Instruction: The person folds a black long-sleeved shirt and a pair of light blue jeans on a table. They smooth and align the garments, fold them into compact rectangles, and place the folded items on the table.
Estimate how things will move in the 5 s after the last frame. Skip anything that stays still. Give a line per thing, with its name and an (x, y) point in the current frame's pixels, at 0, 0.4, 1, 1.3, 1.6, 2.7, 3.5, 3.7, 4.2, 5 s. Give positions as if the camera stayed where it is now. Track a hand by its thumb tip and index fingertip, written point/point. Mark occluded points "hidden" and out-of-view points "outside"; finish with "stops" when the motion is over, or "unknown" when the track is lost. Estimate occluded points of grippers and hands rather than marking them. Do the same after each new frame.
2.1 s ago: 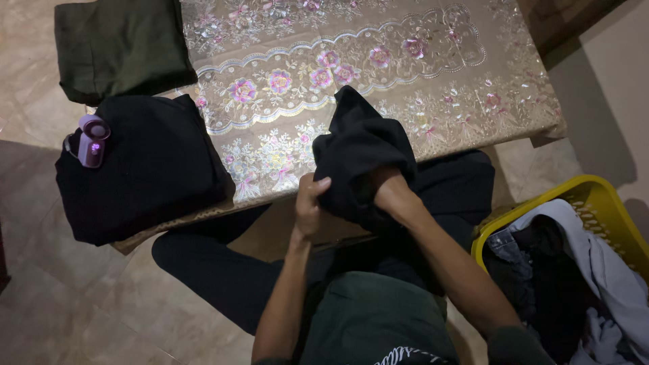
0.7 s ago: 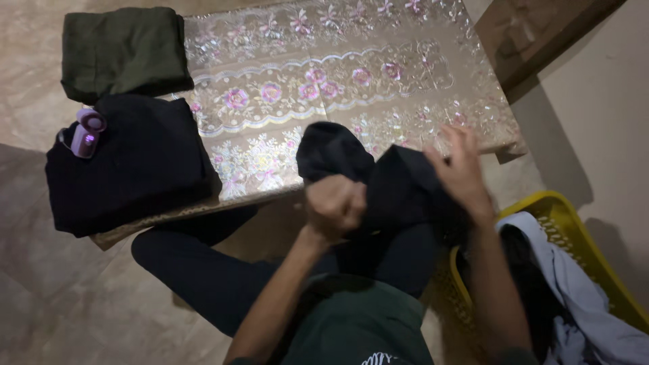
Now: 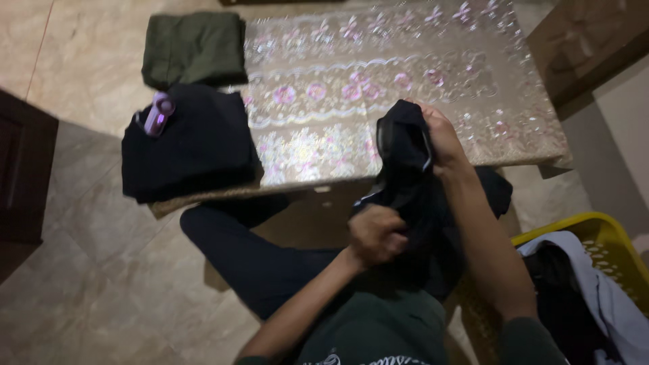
black trousers: (408, 188) (448, 156) (421, 140) (423, 147) (406, 181) (369, 53) (459, 42) (449, 63) (440, 53) (453, 66)
left hand: (406, 231)/(399, 219) (394, 171)/(401, 157) (276, 76)/(273, 68) (304, 86)/(311, 87) (389, 83)/(392, 66) (280, 54)/(281, 21) outside (328, 83)/(302, 56) (332, 148)/(329, 122) (386, 135)/(383, 127)
right hand: (418, 106)/(401, 105) (534, 44)/(468, 42) (547, 36)/(542, 42) (529, 50)/(526, 25) (384, 135)/(396, 61) outside outside/(600, 9) (578, 54)/(587, 58) (525, 88)/(557, 60) (601, 95)/(605, 104)

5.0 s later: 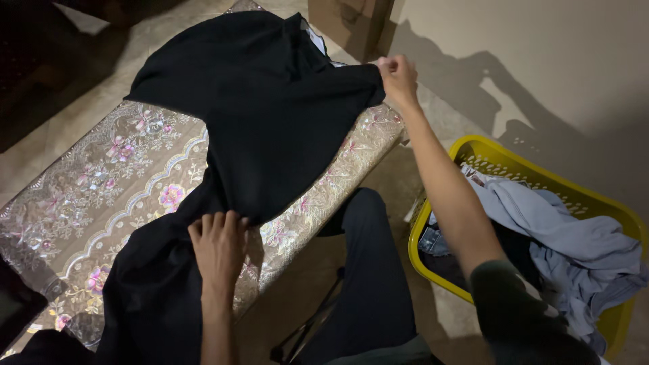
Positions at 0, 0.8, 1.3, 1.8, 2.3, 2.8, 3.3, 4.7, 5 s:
black trousers: (253, 122) (256, 141) (257, 140) (271, 169) (268, 162) (268, 156) (269, 160) (266, 149) (268, 146)
left hand: (242, 222)/(233, 218) (218, 257)/(224, 251) (274, 229)/(268, 227) (154, 113)/(139, 119) (139, 139)/(113, 115) (122, 102)/(114, 109) (231, 93)/(248, 54) (216, 36)/(213, 29) (225, 34)/(224, 31)
right hand: (382, 60)/(391, 63) (394, 106)/(385, 95) (371, 49)/(364, 43) (312, 56)/(324, 52) (298, 35)/(304, 47) (288, 32)/(289, 27) (353, 103)/(355, 99) (353, 122)/(372, 109) (369, 103)/(369, 104)

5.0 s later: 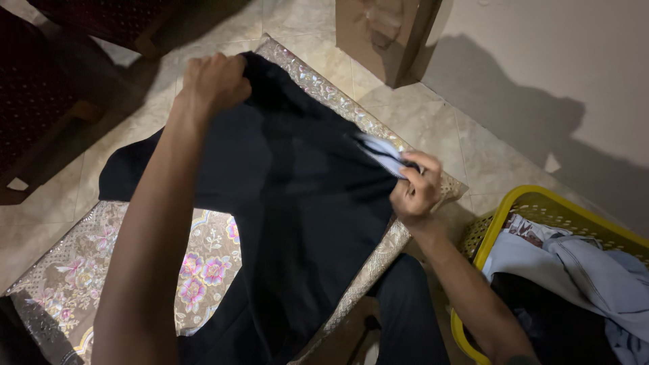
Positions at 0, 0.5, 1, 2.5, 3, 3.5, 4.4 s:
black trousers: (284, 208) (280, 205) (285, 208) (286, 199) (305, 202) (279, 230) (274, 240)
left hand: (234, 82)/(232, 77) (213, 90)/(227, 64) (269, 68)/(273, 51) outside outside outside outside
right hand: (400, 161)/(401, 165) (382, 216)/(396, 189) (412, 179)/(419, 186) (422, 113)/(434, 107) (387, 149)/(398, 127) (389, 157)/(406, 140) (383, 158)/(392, 138)

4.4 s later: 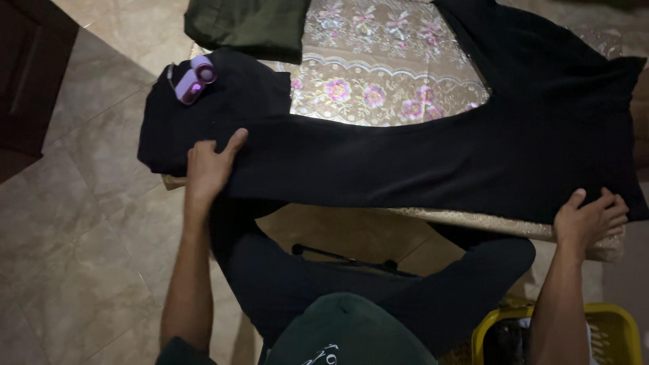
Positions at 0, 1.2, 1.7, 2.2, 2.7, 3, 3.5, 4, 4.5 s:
black trousers: (497, 142) (477, 140) (496, 166) (505, 160) (511, 150) (504, 152) (501, 168) (498, 163) (483, 159)
left hand: (243, 135)/(226, 158) (247, 119)/(227, 82) (443, 45)/(442, 30) (478, 33)/(495, 5) (431, 47)/(426, 40) (369, 51)/(368, 17) outside (350, 10)/outside (328, 29)/(316, 19)
right hand: (579, 194)/(605, 192) (585, 184)/(610, 184) (525, 29)/(534, 21) (507, 22)/(510, 17) (533, 13)/(538, 10) (507, 43)/(512, 38) (605, 103)/(613, 80) (636, 112)/(645, 105) (646, 115)/outside

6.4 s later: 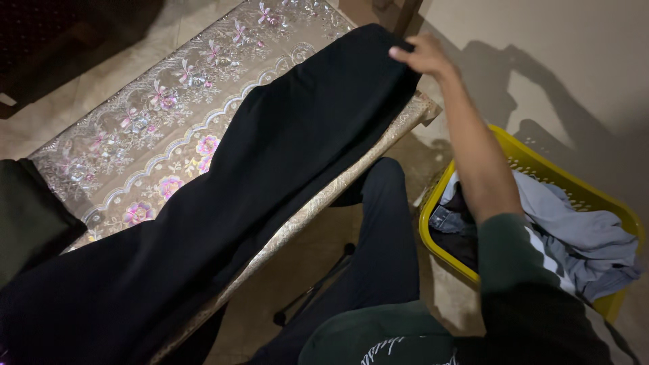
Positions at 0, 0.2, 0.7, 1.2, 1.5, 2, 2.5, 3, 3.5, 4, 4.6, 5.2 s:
black trousers: (264, 167) (265, 159) (221, 208) (205, 221) (219, 206) (219, 214) (207, 219) (218, 227) (179, 247) (292, 143) (256, 168) (252, 165)
right hand: (391, 58)/(401, 51) (411, 56)/(424, 44) (233, 178)/(226, 166) (222, 259)/(216, 251) (210, 230)/(203, 217) (209, 218)/(191, 187) (189, 215)/(177, 192) (63, 294)/(37, 274) (98, 203)/(77, 201) (257, 113)/(248, 107) (151, 208)/(151, 200) (146, 196)/(144, 193)

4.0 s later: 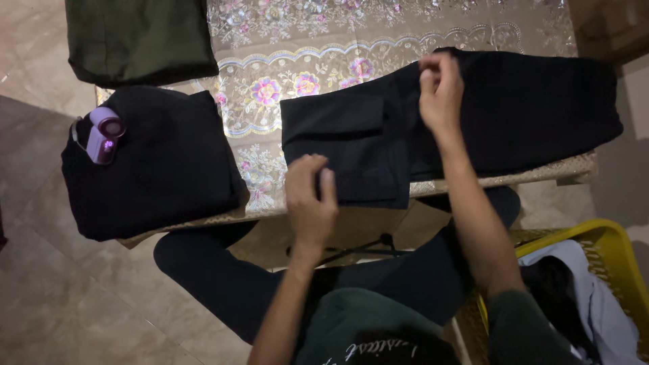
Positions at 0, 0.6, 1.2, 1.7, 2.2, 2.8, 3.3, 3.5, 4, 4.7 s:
black trousers: (467, 122) (425, 124) (409, 118) (421, 115) (450, 107) (438, 109) (449, 108) (450, 113) (450, 114) (412, 128)
left hand: (331, 171)/(323, 159) (297, 174)/(285, 185) (297, 184)/(291, 193) (300, 190)/(288, 199) (323, 105)/(346, 87) (356, 80)/(364, 73) (363, 75)/(373, 70) (366, 65)/(369, 61) (294, 126)/(274, 120) (265, 188)/(251, 195)
right hand: (427, 71)/(425, 61) (292, 100)/(295, 93) (282, 86)/(282, 83) (300, 67)/(280, 59) (385, 109)/(385, 104) (369, 163)/(385, 148) (384, 176)/(391, 169) (388, 187)/(398, 175) (375, 153)/(383, 139) (248, 81)/(252, 78)

